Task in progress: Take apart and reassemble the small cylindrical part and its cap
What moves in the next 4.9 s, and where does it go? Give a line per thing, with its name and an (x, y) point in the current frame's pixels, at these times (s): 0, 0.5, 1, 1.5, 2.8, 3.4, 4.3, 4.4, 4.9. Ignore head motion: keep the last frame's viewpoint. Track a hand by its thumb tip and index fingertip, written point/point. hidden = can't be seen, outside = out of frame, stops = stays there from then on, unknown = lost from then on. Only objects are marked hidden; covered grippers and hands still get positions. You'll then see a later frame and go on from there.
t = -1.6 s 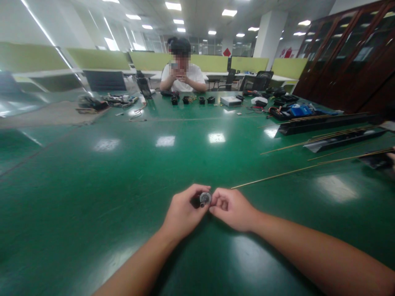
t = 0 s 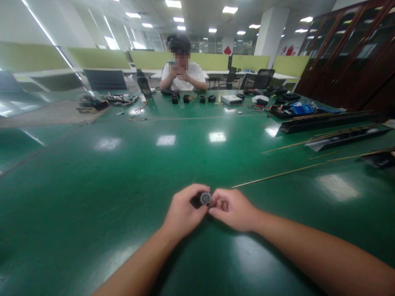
small metal cylindrical part with shaft: (206, 199) (201, 196) (199, 185) (203, 190) (211, 196) stops
left hand: (207, 202)/(210, 193) (205, 199)/(204, 191) (207, 193)/(205, 188) (209, 197)/(207, 185) (212, 203)/(213, 193) (210, 201)/(212, 192) stops
right hand: (212, 213)/(212, 209) (213, 211)/(210, 201) (213, 206)/(210, 187) (213, 205)/(211, 186) (214, 201)/(213, 194) stops

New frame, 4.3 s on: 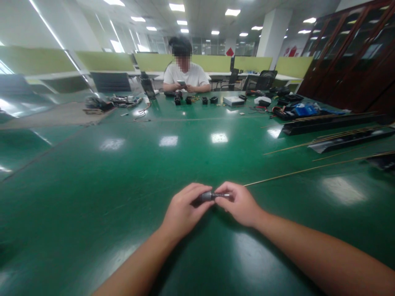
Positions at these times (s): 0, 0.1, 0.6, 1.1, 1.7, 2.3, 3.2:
small metal cylindrical part with shaft: (211, 196) (211, 196) (211, 195) (210, 195) (208, 193) (205, 190) (180, 180)
left hand: (211, 202)/(213, 191) (212, 201)/(213, 191) (211, 201)/(212, 190) (210, 200)/(211, 190) (208, 199)/(209, 188) (204, 194)/(205, 185) (191, 181)/(186, 174)
right hand: (215, 200)/(216, 197) (216, 200)/(216, 197) (216, 199)/(216, 197) (215, 199)/(217, 196) (216, 197)/(218, 195) (217, 195)/(220, 193) (229, 178)/(230, 199)

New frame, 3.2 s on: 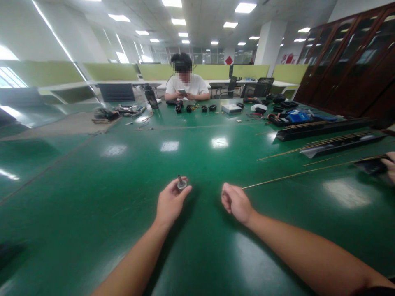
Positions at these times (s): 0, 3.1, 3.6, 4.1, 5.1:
right hand: (224, 183)/(225, 201) (206, 218)/(208, 217) (206, 218)/(208, 216) (206, 216)/(208, 214) (212, 207)/(210, 191)

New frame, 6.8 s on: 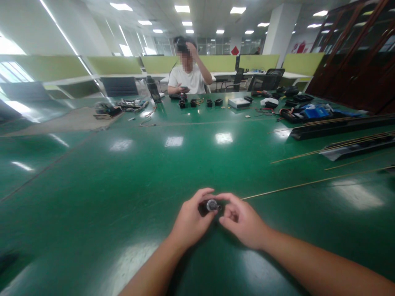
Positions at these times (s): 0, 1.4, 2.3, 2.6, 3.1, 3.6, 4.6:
left hand: (215, 210)/(215, 193) (219, 213)/(218, 198) (218, 212)/(218, 202) (219, 212)/(218, 203) stops
right hand: (222, 221)/(214, 200) (223, 215)/(223, 201) (221, 213)/(221, 208) (223, 212)/(222, 207) (221, 212)/(222, 206) (221, 211)/(223, 207) (220, 212)/(225, 208)

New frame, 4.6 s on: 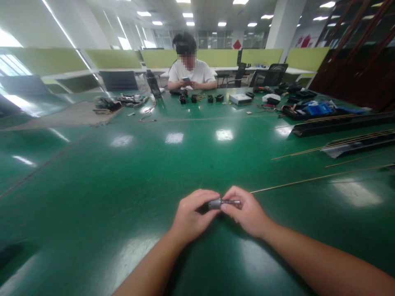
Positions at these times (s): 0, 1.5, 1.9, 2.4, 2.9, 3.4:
small metal cylindrical part with shaft: (220, 202) (218, 201) (217, 200) (215, 198) stops
left hand: (220, 208)/(221, 199) (218, 207)/(219, 197) (217, 206)/(217, 196) (215, 205)/(215, 194) stops
right hand: (221, 207)/(226, 203) (223, 205)/(228, 202) (225, 203)/(229, 200) (226, 202)/(230, 199) stops

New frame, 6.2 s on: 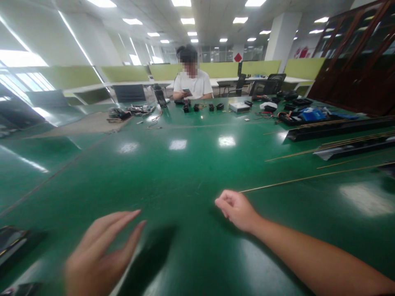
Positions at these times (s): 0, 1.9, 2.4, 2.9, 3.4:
right hand: (215, 200)/(221, 208) (211, 220)/(213, 220) (212, 221)/(213, 220) (212, 221)/(213, 220) (217, 206)/(220, 197)

